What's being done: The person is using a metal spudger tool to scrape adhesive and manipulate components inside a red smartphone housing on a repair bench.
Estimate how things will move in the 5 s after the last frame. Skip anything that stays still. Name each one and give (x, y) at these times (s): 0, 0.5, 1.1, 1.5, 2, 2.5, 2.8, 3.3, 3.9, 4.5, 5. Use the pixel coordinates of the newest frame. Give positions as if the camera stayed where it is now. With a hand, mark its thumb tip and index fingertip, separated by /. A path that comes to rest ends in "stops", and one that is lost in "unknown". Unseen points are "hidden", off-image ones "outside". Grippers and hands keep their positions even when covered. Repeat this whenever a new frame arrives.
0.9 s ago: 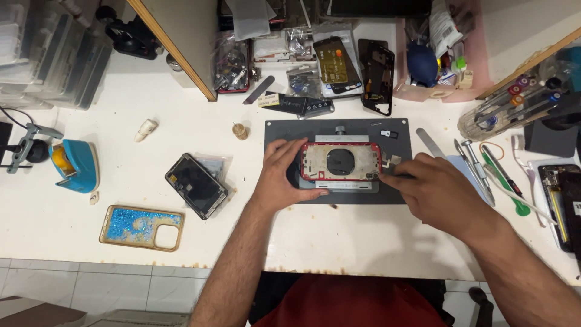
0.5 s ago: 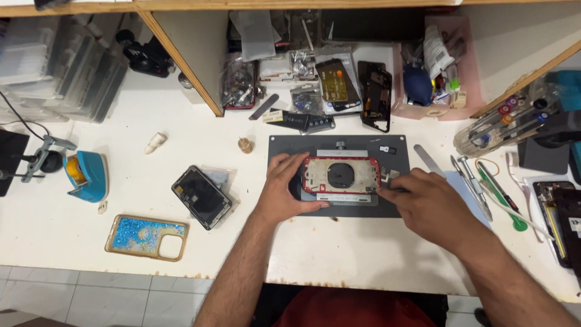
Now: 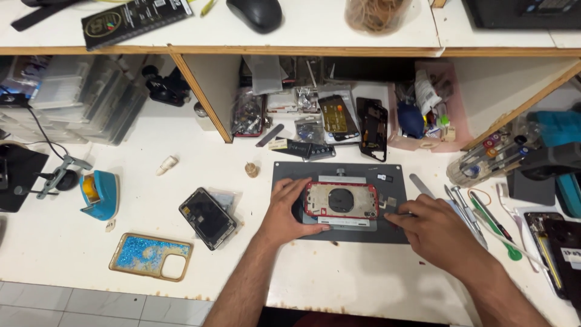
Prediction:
black-handled metal spudger: (399, 214) (397, 216) (417, 204) (428, 200) (399, 236) (397, 239) (393, 239) (390, 235) (383, 234) (389, 234) (410, 217)
left hand: (326, 230)/(311, 178) (328, 230)/(312, 179) (327, 229)/(311, 178) (327, 229)/(310, 179) (328, 229)/(311, 178) (328, 229)/(311, 178) (328, 229)/(311, 177) (328, 227)/(312, 177) (329, 228)/(312, 178) (330, 229)/(312, 181) (330, 230)/(328, 167)
right hand: (406, 222)/(388, 218) (403, 224)/(386, 219) (413, 207)/(405, 195) (413, 220)/(410, 189) (387, 226)/(387, 221) (387, 229)/(386, 223) (384, 230)/(382, 220) (382, 225)/(381, 214) (379, 225)/(377, 214) (380, 222)/(379, 213) (398, 207)/(391, 198)

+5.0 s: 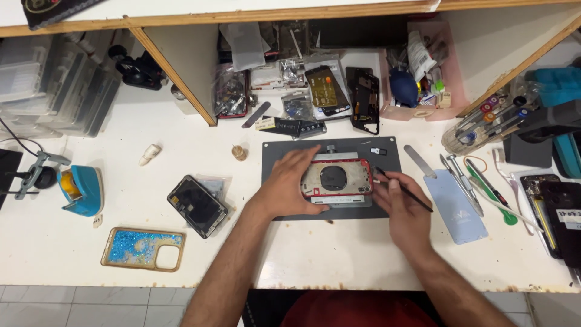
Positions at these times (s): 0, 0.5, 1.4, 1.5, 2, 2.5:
black-handled metal spudger: (406, 191) (392, 159) (390, 182) (390, 182) (381, 183) (380, 181)
left hand: (323, 211)/(318, 145) (332, 204)/(302, 153) (336, 211)/(300, 159) stops
right hand: (392, 182)/(385, 173) (381, 153)/(372, 147) (372, 172)/(371, 163) (372, 172)/(371, 163) (366, 170)/(363, 162) (365, 169)/(362, 164)

